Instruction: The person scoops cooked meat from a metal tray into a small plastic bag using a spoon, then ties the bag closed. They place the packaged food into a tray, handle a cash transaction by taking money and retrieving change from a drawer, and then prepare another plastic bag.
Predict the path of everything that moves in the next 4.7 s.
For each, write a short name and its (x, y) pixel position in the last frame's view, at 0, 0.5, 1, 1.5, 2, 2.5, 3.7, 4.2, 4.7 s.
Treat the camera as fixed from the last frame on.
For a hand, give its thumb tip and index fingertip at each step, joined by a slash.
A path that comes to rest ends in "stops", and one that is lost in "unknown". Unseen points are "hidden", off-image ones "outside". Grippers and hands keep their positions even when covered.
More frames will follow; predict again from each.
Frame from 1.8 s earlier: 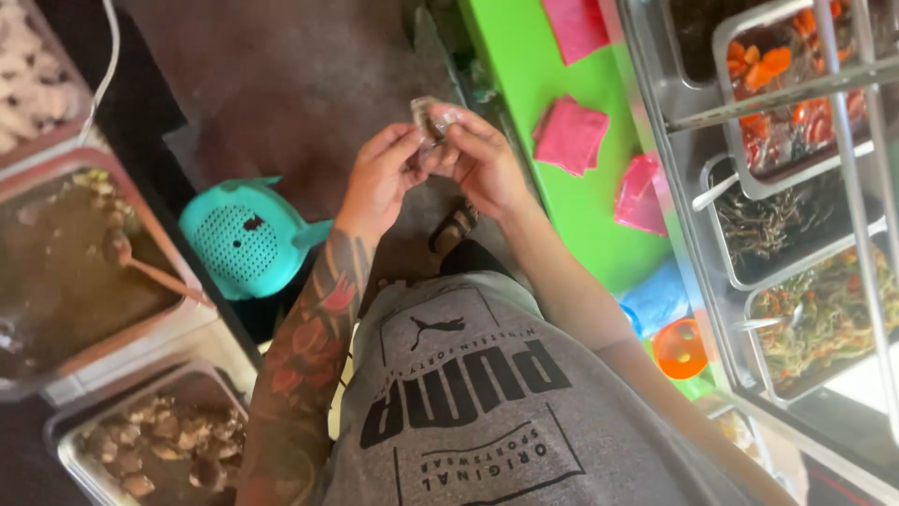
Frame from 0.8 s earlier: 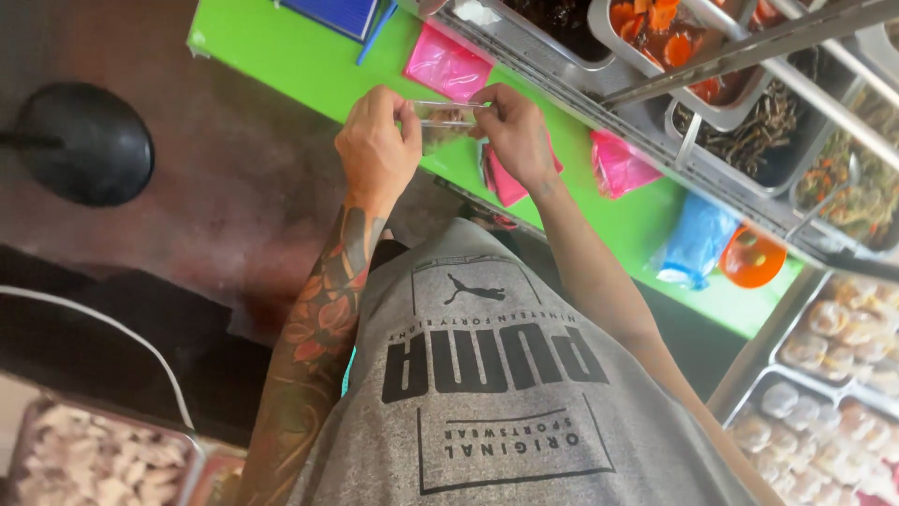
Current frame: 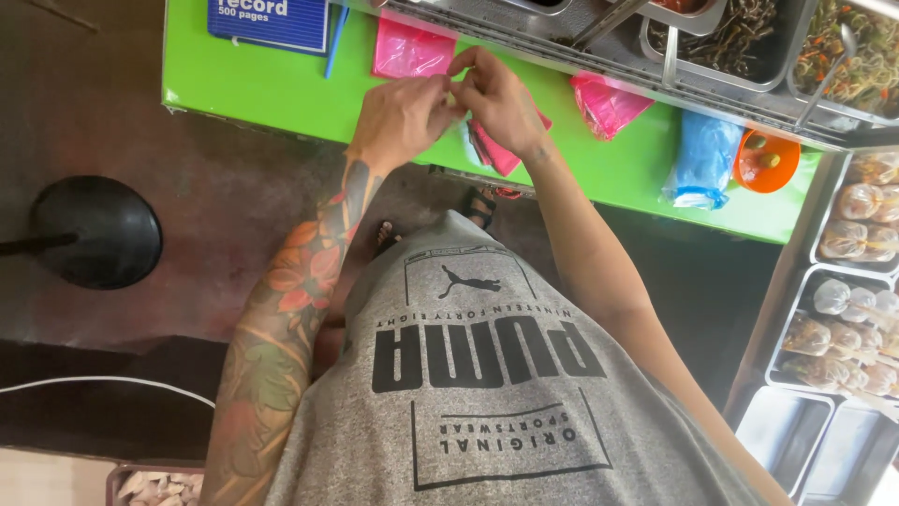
small clear bag of cooked meat: (455, 101) (440, 111) (428, 118) (428, 114) (434, 117) (432, 117) (409, 125) (378, 75) (582, 163)
left hand: (460, 107)/(446, 98) (456, 92)/(452, 66) (381, 112)/(385, 110) (388, 104)/(393, 87) (403, 106)/(404, 96) (403, 106)/(404, 93) (364, 75)/(350, 104) (437, 102)/(448, 118) (574, 188)/(571, 191)
right hand: (457, 87)/(452, 80) (422, 129)/(426, 116) (421, 108)/(422, 110) (423, 102)/(419, 102) (427, 99)/(425, 105) (426, 103)/(425, 104) (413, 93)/(420, 100) (407, 63)/(414, 64) (574, 174)/(574, 170)

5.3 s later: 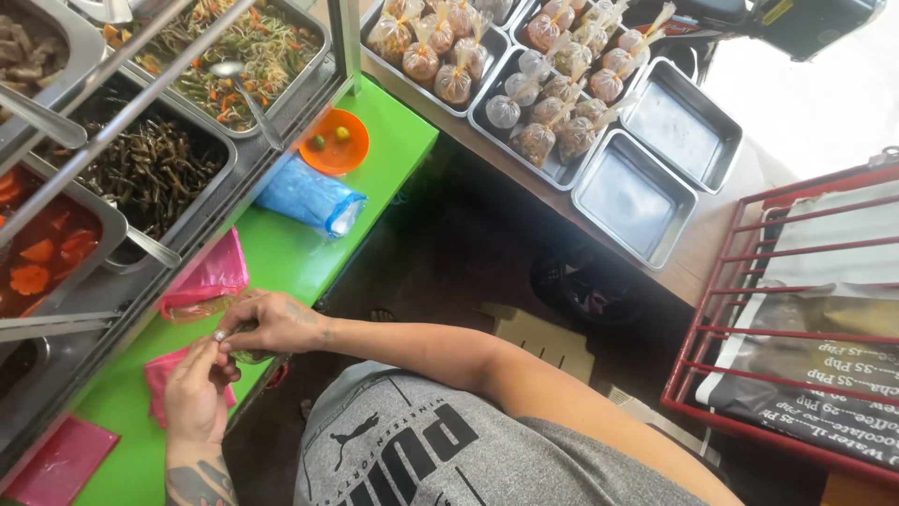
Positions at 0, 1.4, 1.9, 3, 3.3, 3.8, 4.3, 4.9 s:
small clear bag of cooked meat: (249, 344) (120, 371) (101, 384) (164, 393) (198, 370) (305, 301) (357, 270) (393, 253)
left hand: (214, 343)/(221, 358) (75, 381)/(70, 391) (30, 402)/(44, 401) (88, 386)/(78, 418) (127, 361)/(155, 374) (259, 294)/(271, 309) (338, 255)/(343, 268) (387, 242)/(388, 251)
right hand: (222, 349)/(219, 340) (64, 382)/(70, 373) (47, 375)/(53, 379) (114, 388)/(113, 382) (163, 364)/(166, 362) (291, 293)/(298, 290) (348, 260)/(343, 251) (390, 244)/(382, 239)

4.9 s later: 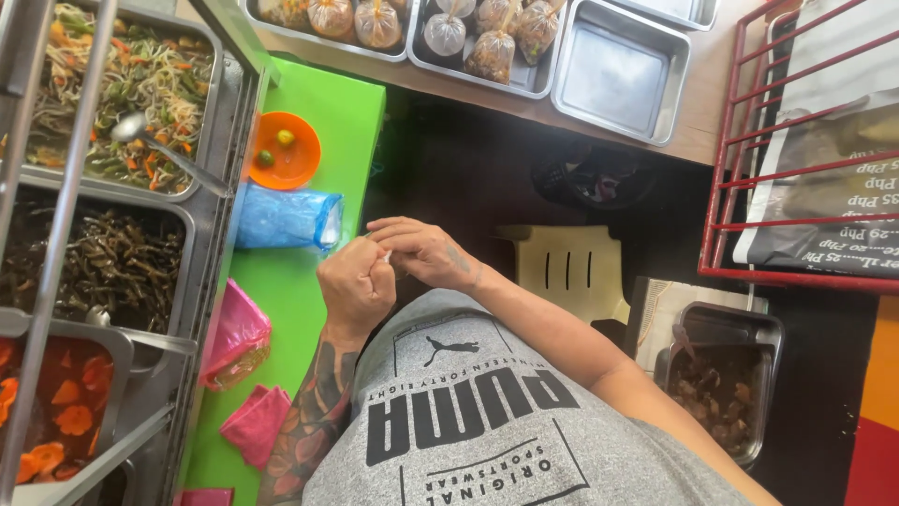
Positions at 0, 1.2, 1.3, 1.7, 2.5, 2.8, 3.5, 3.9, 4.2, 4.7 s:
small clear bag of cooked meat: (389, 261) outside outside outside outside stops
tied bag of brown stew: (377, 24) (377, 24) (377, 24) (377, 24) (377, 24) (377, 24) (393, 11) outside outside outside
left hand: (378, 257)/(382, 264) outside outside outside outside outside outside outside outside (358, 187)/(347, 188)
right hand: (382, 256)/(372, 255) outside outside outside outside outside outside outside outside (400, 23)/(387, 15)

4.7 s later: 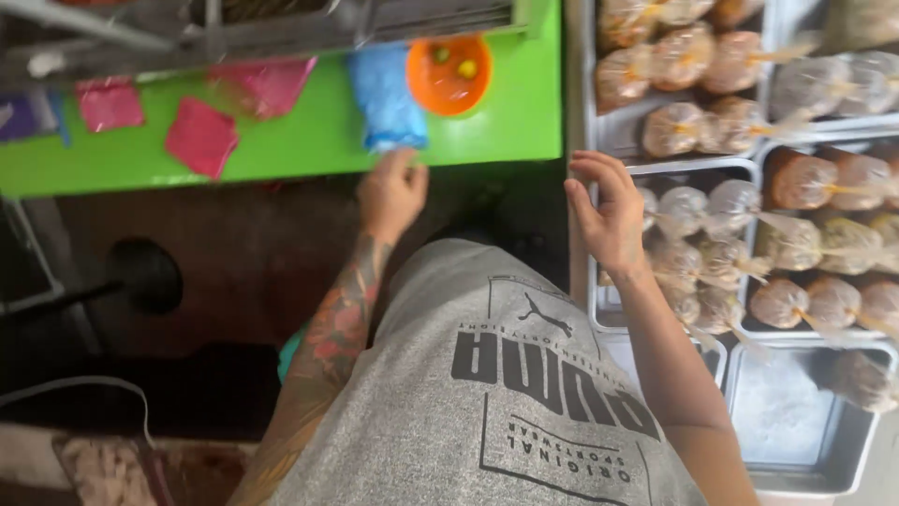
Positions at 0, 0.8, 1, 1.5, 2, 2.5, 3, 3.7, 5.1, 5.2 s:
pink cloth: (201, 136) (273, 156) (320, 184) (488, 180) (532, 100) stops
white plastic carrier bag: hidden hidden hidden hidden hidden hidden hidden (739, 184) (641, 223) (648, 224)
left hand: (419, 166)/(414, 156) (263, 181)/(247, 164) (318, 219)/(311, 149) (463, 205)/(476, 186) (682, 53)/(687, 20) unknown
right hand: (568, 179)/(572, 164) (321, 143)/(315, 155) (288, 165)/(294, 160) (486, 164)/(471, 171) (565, 238)/(576, 219) (682, 338)/(691, 326) (815, 206)/(828, 192) (783, 187)/(783, 167) (679, 254)/(674, 244) (691, 259)/(689, 246)

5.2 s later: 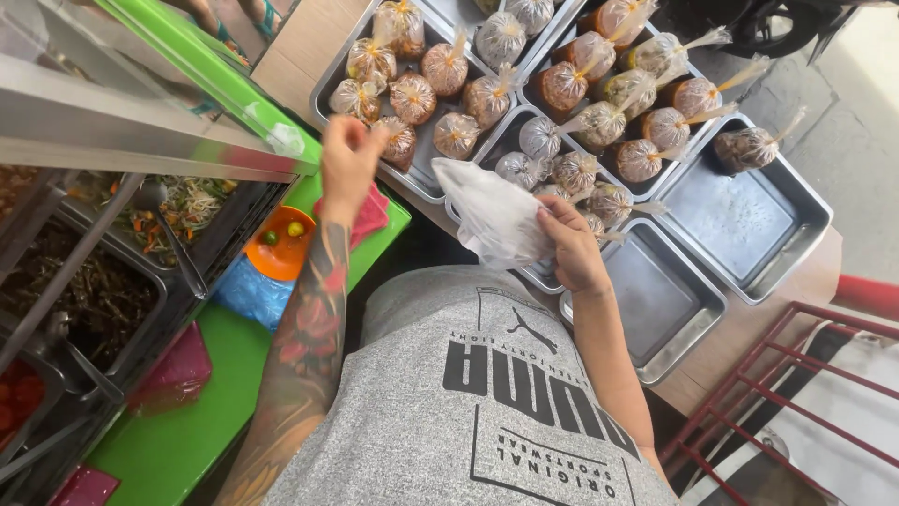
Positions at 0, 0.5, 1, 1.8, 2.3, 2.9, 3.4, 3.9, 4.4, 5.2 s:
tied bag of orange-brown vegetable stew: (399, 27) (406, 21) (415, 10) (471, 189) (450, 187) (467, 232) (346, 135) (268, 16) hidden hidden
white plastic carrier bag: (494, 215) (554, 192) (601, 205) (500, 153) (468, 170) (466, 220) (354, 96) outside hidden hidden
folded purple banknote: hidden hidden hidden outside outside outside outside (299, 267) (284, 450) outside
left hand: (392, 133)/(371, 134) (416, 35)/outside (420, 19)/(416, 15) (454, 150)/(461, 135) (469, 213)/(443, 174) (472, 181)/(474, 182) outside/(278, 8) (331, 257)/(327, 258) (291, 426)/(292, 419) (286, 455)/(274, 440)
right hand: (541, 210)/(533, 202) (581, 228)/(586, 204) (625, 216)/(619, 215) (522, 170)/(507, 166) (506, 182)/(489, 160) (462, 211)/(465, 226) (357, 72)/(377, 101) outside (331, 20)/(337, 6) (302, 451)/(306, 436)

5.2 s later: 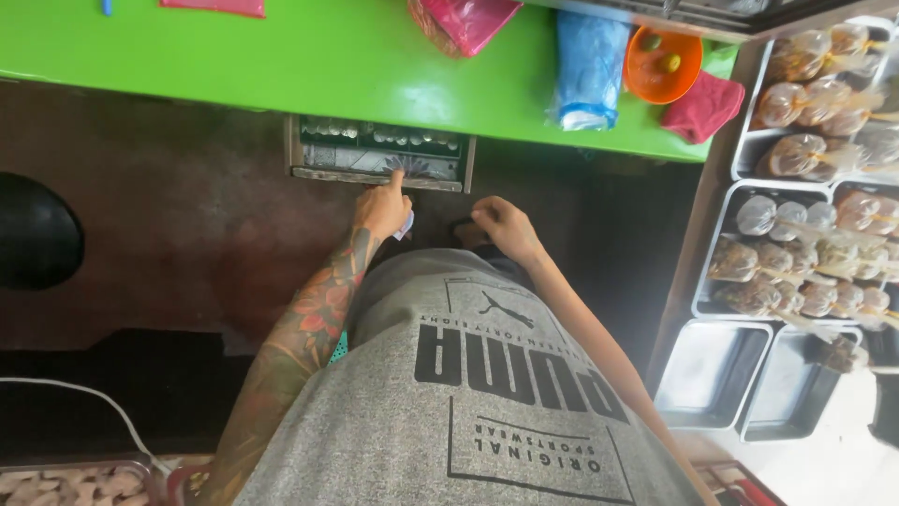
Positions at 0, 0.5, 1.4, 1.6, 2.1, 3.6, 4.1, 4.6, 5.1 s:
folded purple banknote: (405, 224) (436, 203) (475, 227) (478, 231) (475, 226) (472, 214) (404, 133) hidden hidden
wooden cash drawer: (381, 155) (375, 155) (373, 173) stops
coins for change: hidden hidden hidden hidden hidden (392, 157) (359, 160) (469, 154) (798, 125)
left hand: (405, 198)/(401, 176) (408, 176)/(410, 159) (389, 190)/(384, 182) (378, 171)/(382, 167) (388, 163)/(386, 151) (407, 162)/(405, 161) (357, 143)/(365, 146) (461, 126)/(472, 137) (800, 105)/(771, 86)
right hand: (473, 213)/(475, 207) (441, 199)/(442, 199) (491, 228)/(487, 228) (494, 235)/(491, 233) (489, 231)/(486, 230) (481, 220)/(478, 219) (425, 130)/(426, 139) (466, 160)/(477, 137) (802, 120)/(800, 106)

